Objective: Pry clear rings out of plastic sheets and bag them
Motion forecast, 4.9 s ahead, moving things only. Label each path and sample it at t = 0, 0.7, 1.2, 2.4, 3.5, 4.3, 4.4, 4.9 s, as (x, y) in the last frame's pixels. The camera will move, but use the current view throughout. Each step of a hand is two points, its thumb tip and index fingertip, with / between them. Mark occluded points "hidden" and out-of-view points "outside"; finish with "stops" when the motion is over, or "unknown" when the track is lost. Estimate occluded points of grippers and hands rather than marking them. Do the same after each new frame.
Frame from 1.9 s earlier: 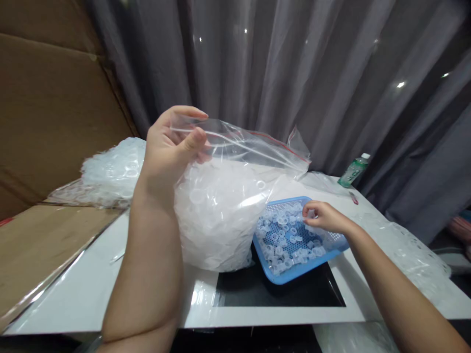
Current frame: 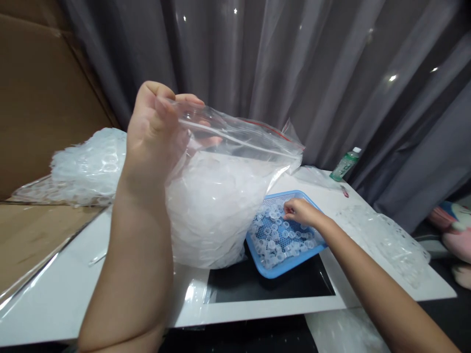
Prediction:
clear zip bag of rings: (217, 196) (219, 197) (219, 196) (219, 196) (206, 203) (211, 198) stops
left hand: (162, 104)/(176, 106) (168, 103)/(179, 108) (170, 103)/(181, 109) (170, 98)/(177, 106) (169, 128)/(164, 133) (146, 94)/(159, 117) (145, 91)/(165, 116) (144, 89)/(160, 115)
right hand: (285, 217)/(287, 217) (289, 213)/(286, 217) (288, 217)/(285, 218) (293, 210)/(296, 205) (277, 159)/(275, 163) (270, 252)/(262, 224) (266, 267)/(256, 226) (268, 243)/(253, 236)

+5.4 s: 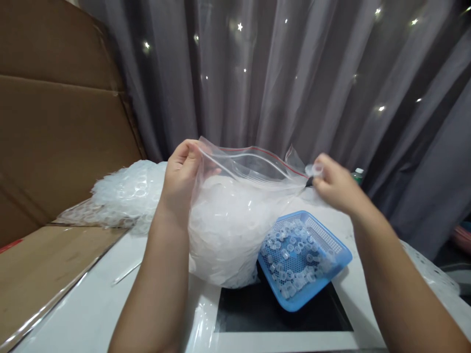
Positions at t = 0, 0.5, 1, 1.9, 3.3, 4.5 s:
handful of clear rings: (313, 172) (245, 158) (257, 166) hidden hidden hidden
left hand: (196, 140)/(205, 154) (201, 141)/(208, 156) (196, 139)/(204, 154) (196, 151)/(195, 160) (199, 160)/(200, 166) (208, 166)/(206, 167)
right hand: (319, 178)/(316, 173) (247, 176)/(245, 167) (259, 169)/(250, 165) (294, 184)/(304, 170) (295, 189)/(303, 176) (289, 185)/(296, 169)

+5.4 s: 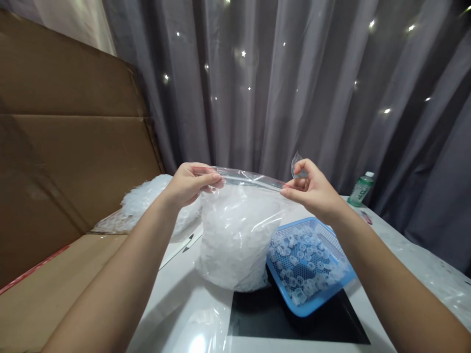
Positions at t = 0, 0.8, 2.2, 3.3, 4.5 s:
left hand: (223, 176)/(219, 177) (237, 185)/(239, 183) (257, 197)/(256, 200) (264, 196)/(262, 198) (240, 187)/(233, 184)
right hand: (282, 191)/(297, 175) (273, 195)/(288, 178) (272, 198)/(291, 186) (271, 195)/(286, 188) (261, 190)/(267, 178)

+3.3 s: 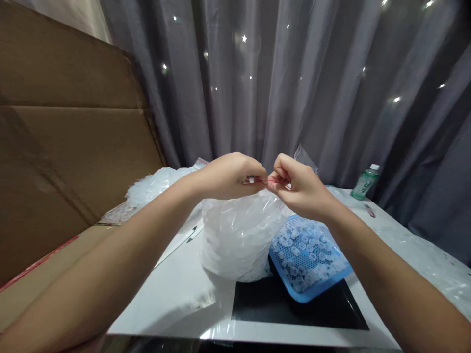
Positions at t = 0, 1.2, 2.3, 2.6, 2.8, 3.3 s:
left hand: (264, 187)/(263, 190) (240, 178)/(233, 175) (240, 178)/(241, 181) (245, 174)/(245, 180) (241, 169)/(242, 176) (250, 178)/(247, 182)
right hand: (271, 186)/(287, 179) (261, 181)/(268, 169) (254, 179)/(254, 170) (252, 180)/(253, 169) (259, 180)/(269, 188) (262, 187)/(271, 188)

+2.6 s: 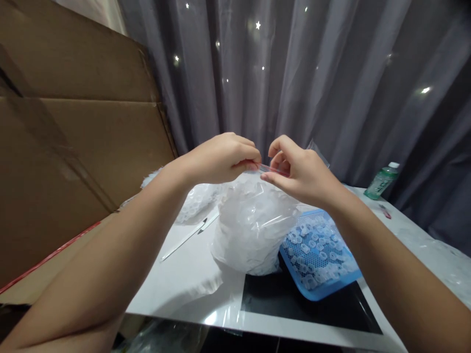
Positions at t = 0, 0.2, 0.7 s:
right hand: (267, 173)/(268, 162) (273, 173)/(284, 181) (277, 180)/(285, 182)

